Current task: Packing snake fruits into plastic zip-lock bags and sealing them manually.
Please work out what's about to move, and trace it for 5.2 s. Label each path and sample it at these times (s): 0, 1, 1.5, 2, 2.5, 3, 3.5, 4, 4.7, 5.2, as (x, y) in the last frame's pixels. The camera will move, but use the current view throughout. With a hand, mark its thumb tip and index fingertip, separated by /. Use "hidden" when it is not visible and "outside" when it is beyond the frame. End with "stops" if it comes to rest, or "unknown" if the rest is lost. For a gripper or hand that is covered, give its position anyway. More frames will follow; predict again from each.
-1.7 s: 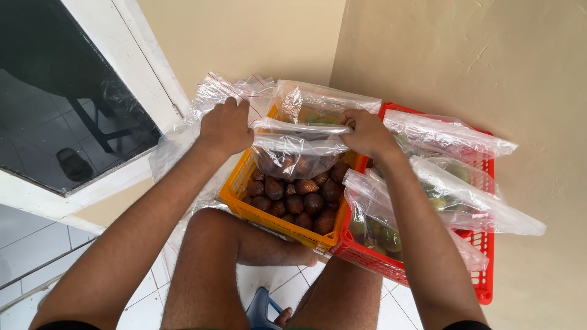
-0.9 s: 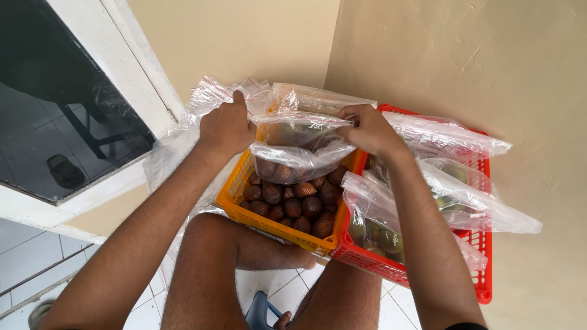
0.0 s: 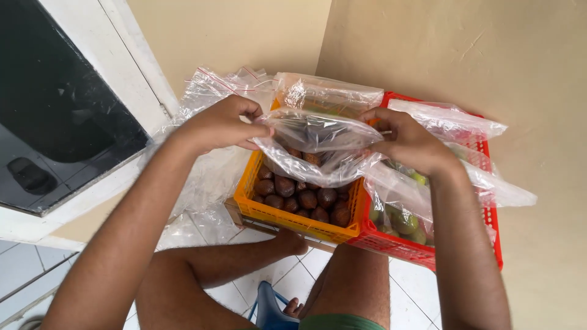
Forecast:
clear zip-lock bag of snake fruits: (316, 148) (312, 147) (319, 158) (314, 162) (319, 167) (317, 164) (317, 149) (321, 157) (321, 166) (327, 152)
left hand: (268, 132)/(262, 134) (244, 111)/(241, 113) (269, 135)/(259, 126) (259, 118)/(254, 118) (257, 134)/(260, 111) (247, 112)/(251, 106) (231, 85)/(245, 80) (229, 97)/(241, 97) (220, 102)/(210, 91) (233, 59)/(225, 61)
right hand: (372, 146)/(359, 119) (387, 141)/(375, 122) (392, 130)/(393, 115) (392, 151)/(384, 110) (423, 134)/(406, 116) (396, 141)/(386, 118) (442, 118)/(423, 99) (456, 129)/(431, 128) (458, 180)/(454, 171) (474, 95)/(502, 74)

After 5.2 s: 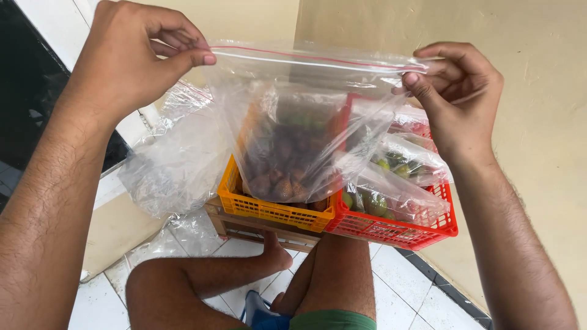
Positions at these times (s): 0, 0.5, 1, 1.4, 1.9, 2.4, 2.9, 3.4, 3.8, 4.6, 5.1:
clear zip-lock bag of snake fruits: (295, 128) (281, 139) (276, 138) (267, 135) (286, 144) (281, 139) (282, 165) (284, 149) (280, 148) (256, 159) (254, 160)
left hand: (213, 55)/(206, 55) (323, 106)/(319, 63) (286, 67)/(286, 66) (261, 54)/(261, 52) (337, 85)/(341, 77) (240, 143)/(220, 108) (264, 158)/(259, 151) (222, 112)/(224, 113) (198, 105)/(202, 103) (216, 116)/(218, 115) (219, 114)/(224, 116)
right hand: (401, 75)/(418, 58) (325, 76)/(332, 66) (327, 172)/(334, 177) (328, 172)/(328, 177) (318, 135)/(322, 109) (348, 139)/(361, 96) (318, 154)/(314, 158) (392, 121)/(389, 121) (393, 108)/(390, 107) (241, 112)/(239, 109) (231, 113)/(234, 108)

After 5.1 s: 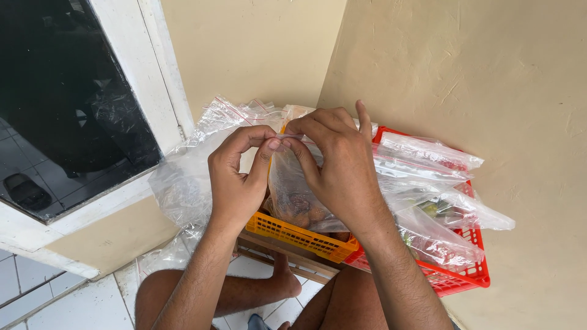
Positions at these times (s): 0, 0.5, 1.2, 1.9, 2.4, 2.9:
clear zip-lock bag of snake fruits: (301, 185) (306, 187) (308, 189) (314, 192) stops
left hand: (274, 138)/(277, 140) (281, 141)/(282, 140) (286, 144)/(289, 142) (296, 149)/(295, 148) (293, 151)/(289, 147) (307, 155)/(306, 151)
right hand: (286, 138)/(288, 134) (302, 141)/(302, 138) (302, 143)/(301, 143) (306, 151)/(309, 147) (316, 154)/(320, 150) (317, 154)/(320, 152)

